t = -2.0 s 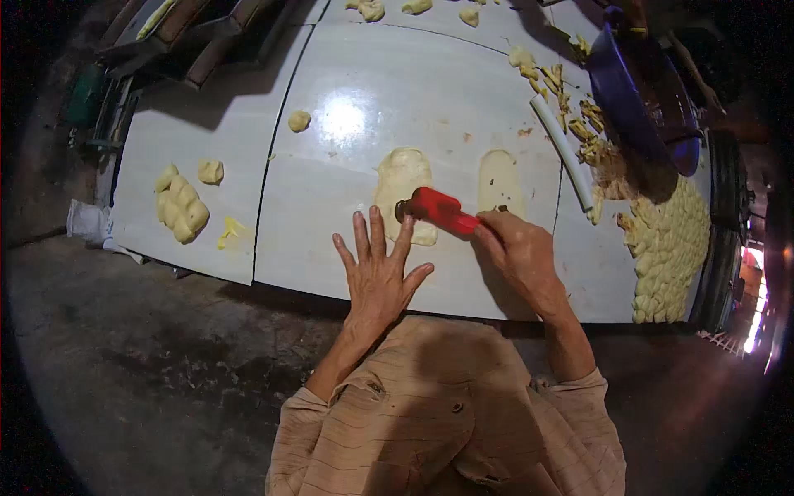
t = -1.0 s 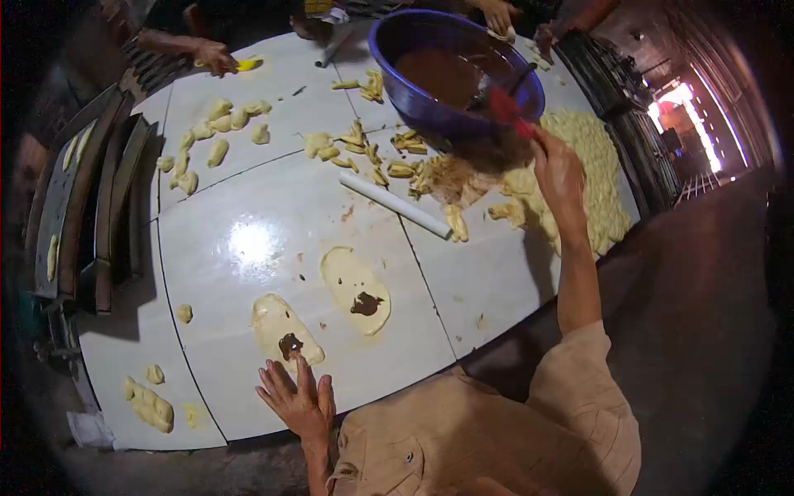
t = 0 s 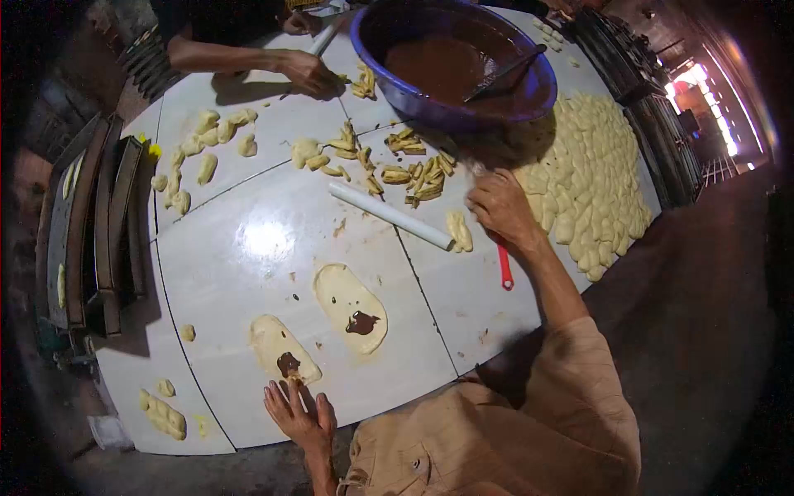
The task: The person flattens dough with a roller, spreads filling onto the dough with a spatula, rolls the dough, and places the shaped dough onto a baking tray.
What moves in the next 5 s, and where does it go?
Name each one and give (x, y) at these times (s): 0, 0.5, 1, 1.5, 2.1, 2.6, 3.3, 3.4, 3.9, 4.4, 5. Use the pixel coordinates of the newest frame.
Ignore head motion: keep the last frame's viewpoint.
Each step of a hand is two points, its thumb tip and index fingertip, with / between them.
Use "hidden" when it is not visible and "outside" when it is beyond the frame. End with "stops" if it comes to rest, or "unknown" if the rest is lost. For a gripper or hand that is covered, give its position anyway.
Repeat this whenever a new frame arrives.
dough piece with chocolate filling: (351, 309) (351, 309) (351, 309) (351, 309) (351, 309) (351, 309) (344, 306) (342, 306) (341, 303) (338, 298) (340, 290)
banana slice: hidden hidden hidden (402, 163) (407, 186) (365, 328) (360, 321) hidden hidden hidden hidden
bunch of banana slices: (428, 179) (420, 174) (367, 165) stops
crumpled clear plastic bag: (479, 176) (454, 203) stops
left hand: (315, 396)/(289, 380) (315, 396)/(292, 380) (313, 397)/(292, 380) (313, 397)/(292, 380) (314, 395)/(290, 381) (357, 371)/(342, 357) (345, 333)/(336, 330) (343, 329)/(338, 324) (353, 329)/(343, 319) (337, 325)/(333, 313) (356, 317)/(311, 273)
right hand: (472, 205)/(473, 200) (428, 185)/(440, 153) (436, 144)/(440, 138) (413, 168)/(405, 154) (413, 183)/(413, 177) (370, 320)/(378, 315) (380, 307)/(377, 300) (374, 300)/(368, 294) (368, 313)/(370, 304) (369, 303)/(365, 293) (356, 299)/(341, 255)

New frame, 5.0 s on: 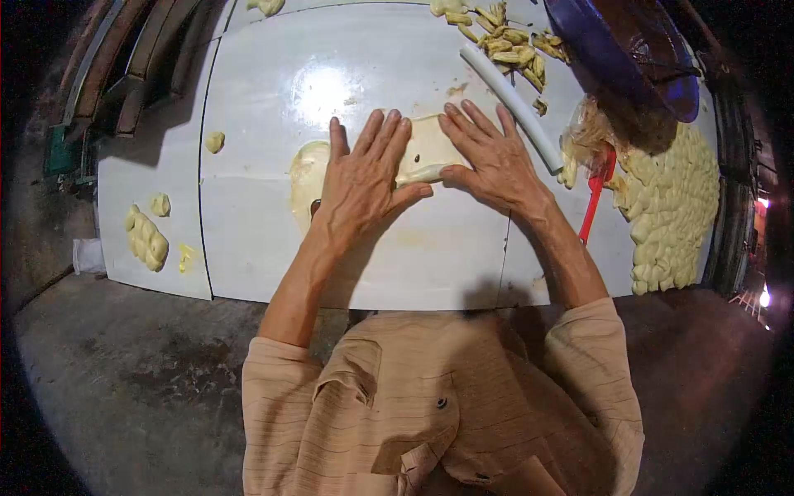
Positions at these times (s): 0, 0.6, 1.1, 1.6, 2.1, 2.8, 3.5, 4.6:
dough piece with chocolate filling: (427, 154) (428, 153) (425, 141) (423, 134) (419, 121) (466, 185) (458, 185) (458, 185)
banana slice: hidden hidden hidden hidden hidden hidden (542, 82) (326, 219)
left hand: (430, 191)/(402, 121) (416, 193)/(412, 148) (400, 166)/(399, 147) (404, 154)/(406, 138) (397, 131)/(395, 112) (439, 207)/(445, 173) (315, 266)/(308, 251) (319, 250)/(316, 241)
right hand: (441, 172)/(446, 117) (455, 189)/(453, 148) (457, 161)/(451, 136) (451, 143)/(448, 122) (439, 138)/(437, 108) (495, 173)/(495, 158) (540, 90)/(534, 93) (355, 243)/(356, 231)

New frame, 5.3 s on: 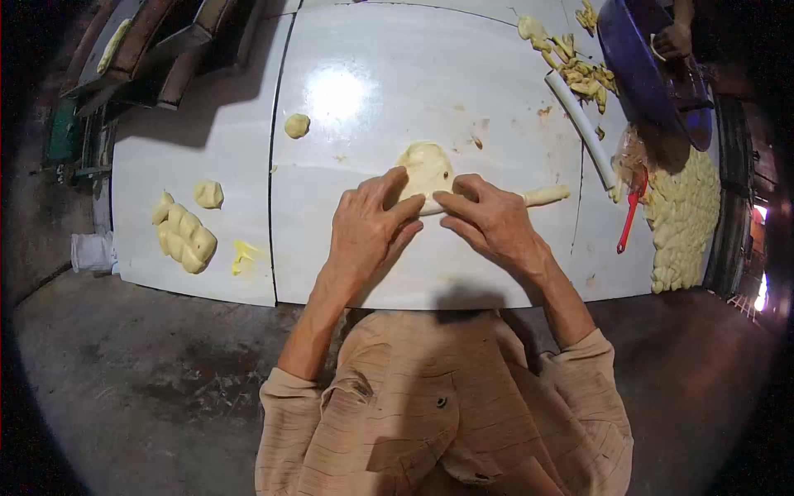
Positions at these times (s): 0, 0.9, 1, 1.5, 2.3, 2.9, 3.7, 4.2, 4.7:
dough piece with chocolate filling: (426, 180) (426, 174) (424, 173) (422, 166) (424, 162) (417, 154) (422, 139) (506, 152) (543, 182)
left hand: (416, 224)/(418, 205) (401, 197)/(400, 177) (404, 207)/(406, 187) (400, 201)/(399, 172) (411, 184)/(414, 168) (403, 175)/(409, 158) (401, 158)/(396, 127) (478, 159)/(481, 147) (532, 208)/(528, 186)
right hand: (451, 218)/(445, 194) (451, 186)/(454, 175) (451, 193)/(453, 179) (443, 201)/(448, 167) (440, 181)/(438, 163) (442, 164)/(440, 147) (450, 143)/(444, 112) (542, 154)/(533, 141) (569, 198)/(567, 172)

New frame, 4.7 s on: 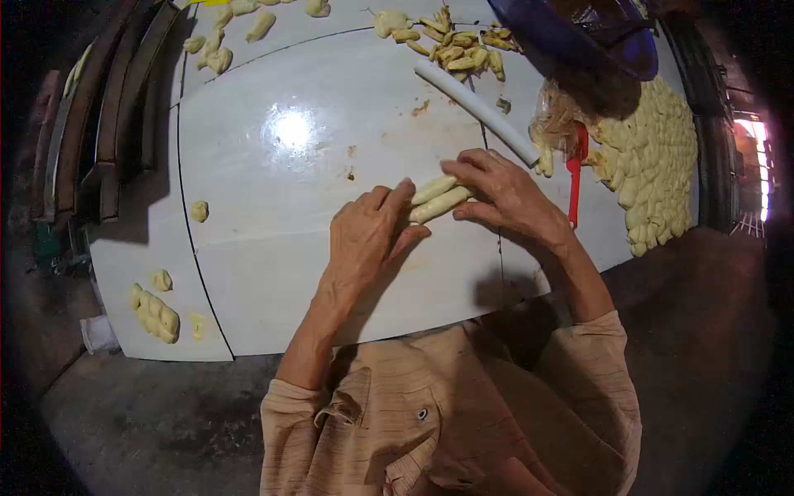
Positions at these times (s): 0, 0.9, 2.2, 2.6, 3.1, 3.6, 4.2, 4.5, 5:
dough piece with chocolate filling: (440, 205) (106, 239) hidden hidden hidden (53, 190) stops
dough piece with chocolate filling: (432, 190) (132, 200) hidden hidden hidden (50, 190) stops
plain dough piece: (161, 280) (161, 280) (161, 280) (161, 280) (161, 280) (161, 280) (161, 280) (154, 278) (255, 286)
left hand: (419, 225)/(410, 202) (97, 279)/(86, 263) unknown
right hand: (464, 199)/(453, 170) (121, 211)/(101, 200) unknown

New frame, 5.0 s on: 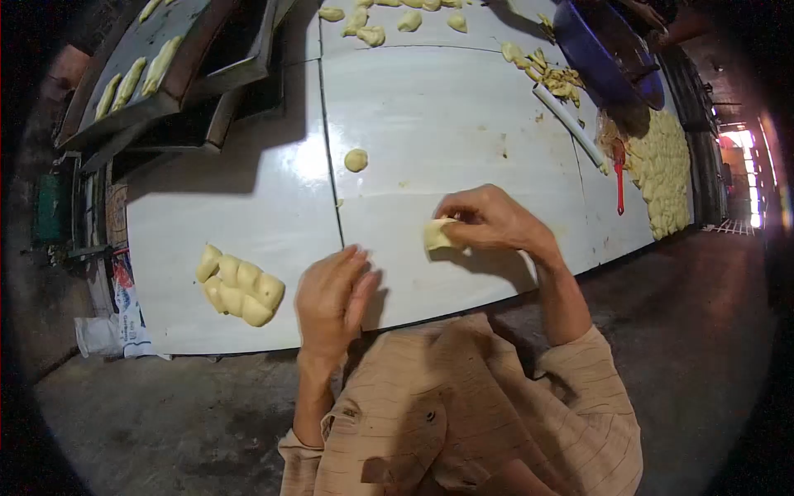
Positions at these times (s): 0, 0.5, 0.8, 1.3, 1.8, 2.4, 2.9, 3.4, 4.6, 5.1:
white rolling pin: (571, 125) (571, 125) (574, 125) (511, 189) (469, 193) (474, 219) (481, 258) (470, 218) (472, 198) (472, 198)
plain dough piece: (443, 236) (477, 221) (467, 225) stops
left hand: (369, 276)/(360, 255) (490, 266)/(471, 217) (490, 271)/(471, 228) (483, 264)/(459, 227) (438, 165)/(417, 144) (458, 200)/(437, 164) (470, 271)/(448, 240) (437, 187)/(410, 162) (446, 255)/(451, 245) (460, 271)/(460, 242)
right hand: (446, 230)/(440, 221) (492, 266)/(487, 214) (575, 160)/(585, 142) (544, 203)/(546, 180) (480, 167)/(486, 135) (497, 220)/(487, 185) (504, 262)/(497, 238) (478, 188)/(478, 151) (493, 246)/(490, 237) (493, 257)/(486, 244)

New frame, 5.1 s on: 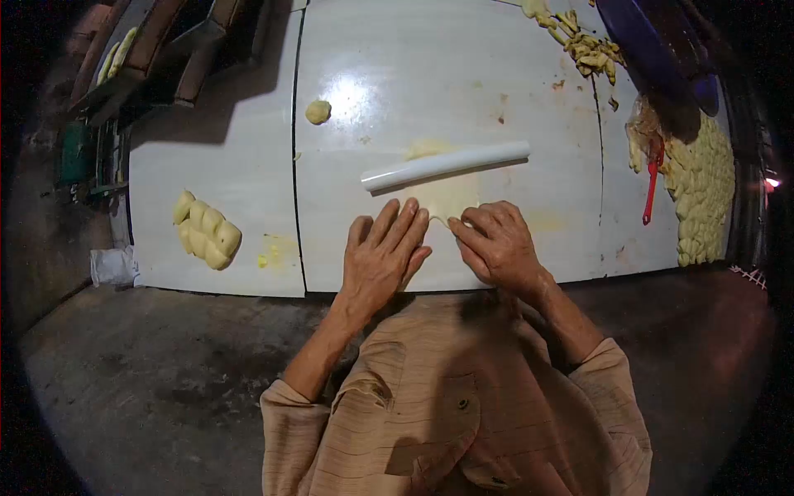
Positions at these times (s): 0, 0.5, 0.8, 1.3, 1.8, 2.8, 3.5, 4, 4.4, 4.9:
white rolling pin: (447, 165) (437, 158) (436, 122) (450, 205) (479, 197) (585, 117) stops
left hand: (422, 248)/(423, 215) (407, 160)/(386, 122) (399, 90)/(391, 63) (427, 192)/(417, 145) (424, 249)/(399, 202) (473, 274)/(468, 224) (460, 253)/(416, 218) (451, 248)/(413, 217) (435, 239)/(401, 210) (443, 237)/(408, 204)
right hand: (463, 240)/(454, 222) (462, 155)/(463, 118) (451, 108)/(456, 70) (462, 218)/(460, 167) (497, 237)/(504, 199) (590, 146)/(607, 132) (654, 209)/(658, 197) (671, 243)/(670, 241) (666, 239)/(669, 235) (682, 221)/(693, 219)

